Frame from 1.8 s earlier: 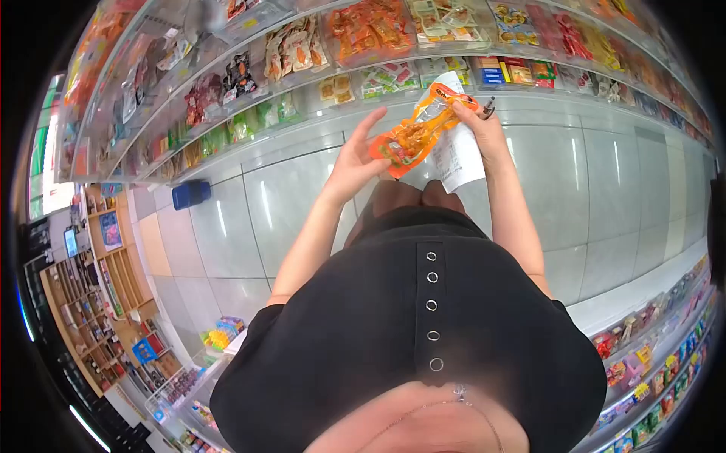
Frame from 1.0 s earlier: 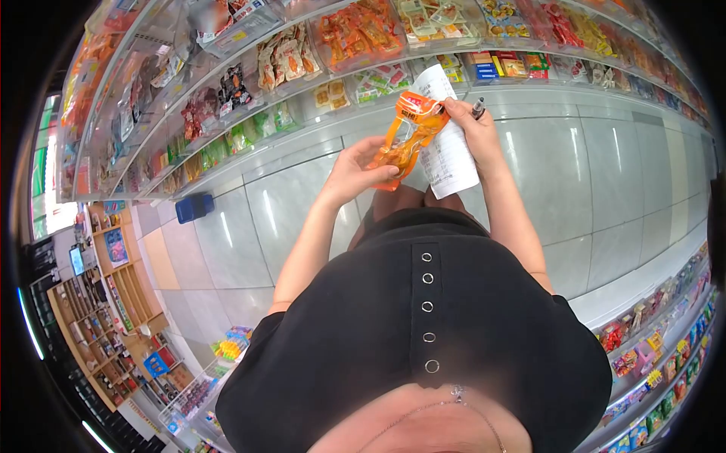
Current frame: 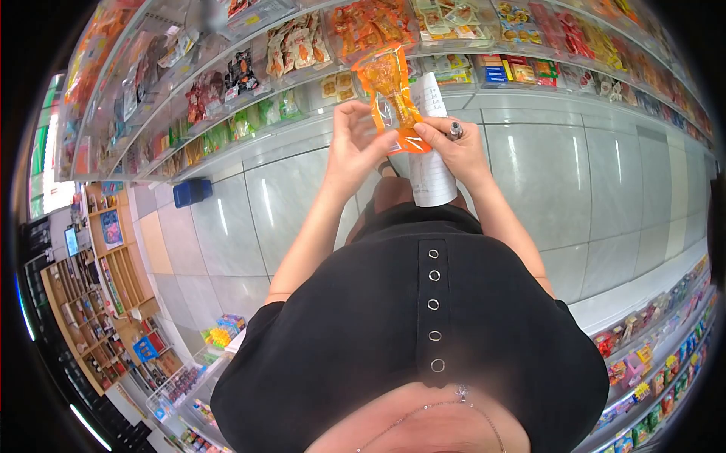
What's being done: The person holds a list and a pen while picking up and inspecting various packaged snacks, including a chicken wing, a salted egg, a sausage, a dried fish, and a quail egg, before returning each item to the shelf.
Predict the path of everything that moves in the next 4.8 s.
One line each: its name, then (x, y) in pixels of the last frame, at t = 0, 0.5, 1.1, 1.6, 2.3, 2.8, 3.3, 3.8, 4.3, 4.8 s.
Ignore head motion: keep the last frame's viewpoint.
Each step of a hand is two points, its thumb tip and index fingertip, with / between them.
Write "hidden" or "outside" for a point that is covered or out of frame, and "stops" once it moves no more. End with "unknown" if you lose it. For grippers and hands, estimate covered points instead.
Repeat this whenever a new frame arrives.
orange snack packet: (391, 100) (383, 104) (395, 165) (386, 144) (390, 143) (395, 133) (384, 64) hidden hidden hidden
pale green snack packet: hidden hidden hidden hidden hidden hidden hidden hidden (456, 23) (481, 29)
handwritten paper list: (431, 156) (426, 164) (432, 177) (425, 162) (428, 162) (433, 149) (414, 55) (485, 121) (544, 138) (552, 116)
pen: (455, 131) (452, 134) (427, 140) (442, 125) (444, 123) (441, 117) (423, 77) (500, 125) (553, 144) (559, 98)
left hand: (391, 136)/(369, 108) (396, 153)/(386, 125) (406, 174)/(395, 146) (369, 125)/(383, 128) (365, 123)/(383, 123) (357, 114)/(379, 121) (384, 65)/(393, 61) (423, 20)/(420, 12) (452, 17)/(431, 9) (481, 28)/(471, 23)
right hand: (421, 129)/(417, 125) (415, 134)/(410, 134) (408, 154)/(410, 155) (410, 132)/(407, 135) (414, 131)/(412, 137) (418, 124)/(414, 126) (409, 77)/(405, 63) (492, 117)/(494, 112) (550, 136)/(551, 131) (550, 92)/(546, 88)

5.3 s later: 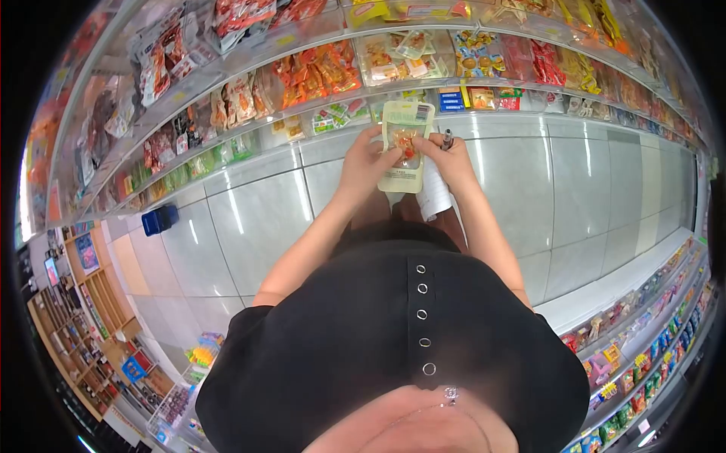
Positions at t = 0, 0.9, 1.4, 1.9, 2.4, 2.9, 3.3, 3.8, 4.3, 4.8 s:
pale green snack packet: (405, 146) (453, 170) (520, 221) (573, 300) (578, 300) (575, 266) (587, 258) (583, 253) (578, 264) (560, 245)
handwritten paper list: (432, 187) (473, 215) (523, 274) (542, 351) (541, 352) (540, 324) (544, 318) (551, 302) (556, 304) (550, 303)
pen: (447, 140) (496, 167) (564, 230) (612, 321) (615, 325) (623, 286) (625, 277) (628, 264) (628, 262) (618, 264)
left hand: (399, 151)/(390, 130) (443, 169)/(448, 168) (503, 236)/(491, 190) (529, 319)/(552, 278) (531, 319)/(553, 286) (527, 302)/(542, 268) (527, 297)/(542, 266) (536, 291)/(557, 271) (542, 289)/(567, 274) (528, 247)/(531, 197)
right hand: (418, 144)/(422, 154) (468, 167)/(472, 177) (521, 229)/(517, 210) (574, 311)/(582, 288) (580, 308)/(587, 291) (594, 279)/(582, 232) (601, 268)/(583, 230) (603, 243)/(586, 220) (603, 239)/(581, 236) (576, 240)/(571, 223)

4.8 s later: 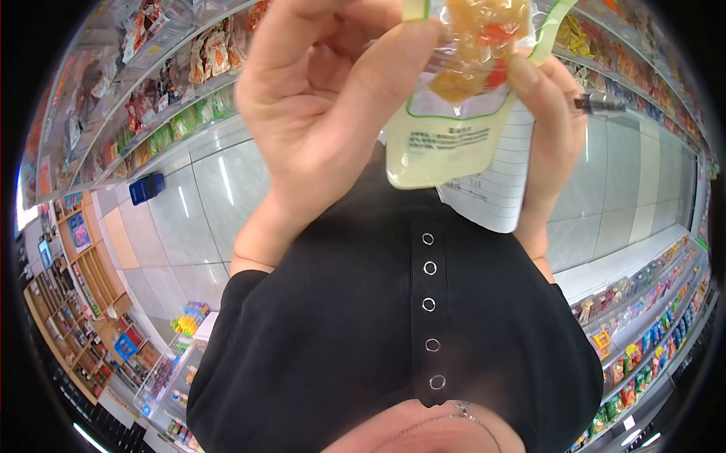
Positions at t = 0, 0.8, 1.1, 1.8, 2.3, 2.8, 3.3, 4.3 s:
pale green snack packet: (471, 51) (461, 62) (463, 67) (422, 108) (378, 32) hidden hidden hidden
white and yellow snack packet: hidden hidden hidden hidden hidden hidden (363, 19) (427, 96)
handwritten paper list: (499, 176) (493, 191) (491, 193) (446, 167) (465, 119) (441, 105) (469, 123) (468, 155)
pen: (596, 104) (588, 129) (582, 131) (473, 111) (499, 105) (469, 100) (494, 115) (481, 104)
left hand: (395, 33)/outside (389, 67)/outside (408, 81)/outside (430, 122)/(422, 89) (379, 32)/(371, 25) (376, 3)/outside (365, 9)/(355, 7) (413, 93)/(418, 88)
right hand: (511, 65)/(495, 45) (497, 85)/(484, 77) (491, 91)/(487, 90) (443, 112)/(440, 120) (475, 95)/(469, 101) (448, 90)/(444, 97) (474, 104)/(469, 110) (444, 109)/(441, 116)

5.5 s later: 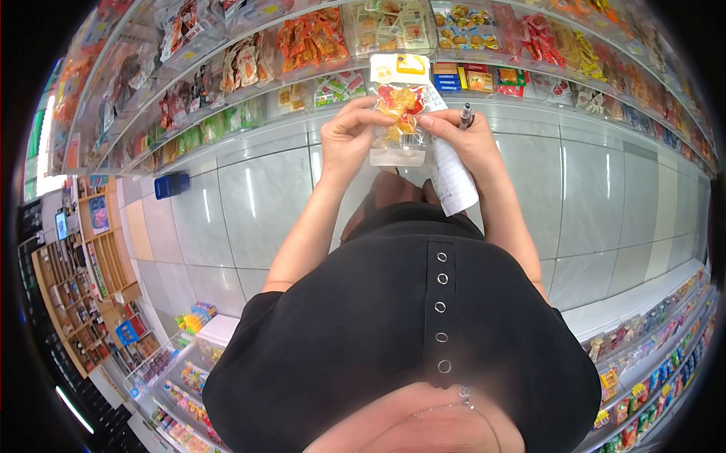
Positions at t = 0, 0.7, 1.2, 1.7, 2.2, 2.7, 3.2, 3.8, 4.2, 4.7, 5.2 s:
white and yellow snack packet: (399, 109) (405, 107) (415, 106) (429, 105) (421, 120) (404, 66) (366, 34) hidden hidden hidden hidden
blue and yellow egg packet: hidden hidden hidden hidden hidden hidden hidden hidden (492, 42) (521, 37) (453, 52)
handwritten paper list: (449, 168) (451, 164) (461, 163) (472, 165) (450, 152) (469, 127) (487, 147) (529, 167) (558, 175) (566, 140) (493, 83)
pen: (466, 118) (471, 115) (479, 115) (489, 119) (449, 122) (500, 117) (512, 151) (547, 171) (571, 176) (574, 122) (501, 60)
left hand: (373, 125)/(387, 119) (378, 126)/(394, 117) (388, 125)/(404, 115) (400, 119)/(420, 115) (428, 133)/(418, 113) (397, 71)/(403, 76) (373, 40)/(365, 41) (480, 33)/(479, 30) (496, 54)/(493, 32) (518, 31)/(523, 31) (470, 52)/(437, 23)
right hand: (425, 123)/(420, 123) (430, 119)/(427, 120) (442, 118)/(436, 120) (454, 121)/(448, 123) (430, 123)/(429, 124) (482, 112)/(481, 107) (503, 140)/(510, 134) (538, 156)/(549, 159) (563, 166)/(570, 166) (566, 119)/(564, 109) (475, 57)/(469, 55)

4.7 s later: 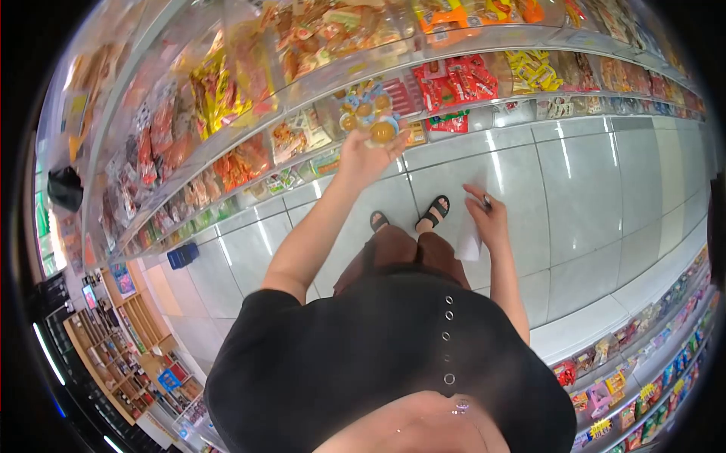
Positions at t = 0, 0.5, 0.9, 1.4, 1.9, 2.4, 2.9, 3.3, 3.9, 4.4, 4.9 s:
blue and yellow egg packet: (383, 131) (279, 240) (275, 275) (308, 390) (345, 445) (349, 445) (341, 445) (345, 414) (329, 419) (342, 425) (331, 428)
handwritten paper list: (470, 232) (316, 264) (295, 294) (330, 400) (363, 448) (369, 452) (366, 447) (368, 421) (371, 421) (372, 430) (370, 415)
pen: (484, 202) (317, 237) (304, 274) (352, 408) outside outside outside (405, 436) (386, 427) (397, 444) (407, 435)
left hand: (371, 133)/(391, 114) (286, 243)/(263, 205) (280, 285)/(272, 256) (304, 402)/(292, 382) outside/(327, 448) (346, 450)/(334, 442) outside/(310, 439) (315, 409)/(309, 399) (321, 436)/(313, 411) (286, 439)/(311, 416) outside/(281, 442)
right hand: (471, 203)/(470, 187) (293, 244)/(295, 233) (277, 276)/(280, 268) (322, 391)/(319, 378) (366, 451)/(369, 443) outside/(368, 445) outside/(365, 441) (360, 421)/(353, 408) (344, 415)/(338, 411) (350, 429)/(344, 413) (361, 410)/(365, 415)

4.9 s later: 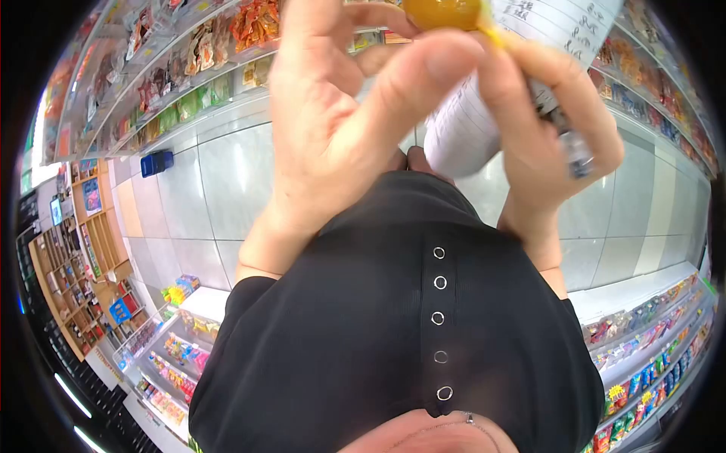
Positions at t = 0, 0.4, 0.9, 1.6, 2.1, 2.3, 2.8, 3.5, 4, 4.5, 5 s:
blue and yellow egg packet: (447, 11) (404, 13) (453, 48) (488, 67) (483, 74) (480, 79) (459, 64) (496, 36) (484, 24) (494, 26) (484, 21)
handwritten paper list: (482, 91) (445, 114) (453, 178) (479, 207) (475, 214) (479, 208) (464, 183) (464, 176) (473, 168) (480, 192) (477, 181)
pen: (561, 130) (562, 118) (563, 123) (593, 155) (584, 158) (584, 158) (593, 142) (594, 113) (613, 120) (616, 117) (608, 117)
left hand: (487, 24)/outside (407, 14)/outside (450, 75)/outside (480, 151)/outside unknown
right hand: (479, 52)/(506, 24) (457, 77)/outside (466, 121)/(493, 94) (494, 154)/(522, 128) (488, 159)/(512, 127) (482, 155)/(507, 125) (490, 120)/(491, 100) (522, 85)/(512, 59) (528, 107)/(517, 79) (504, 60)/(497, 39) (502, 101)/(508, 83)

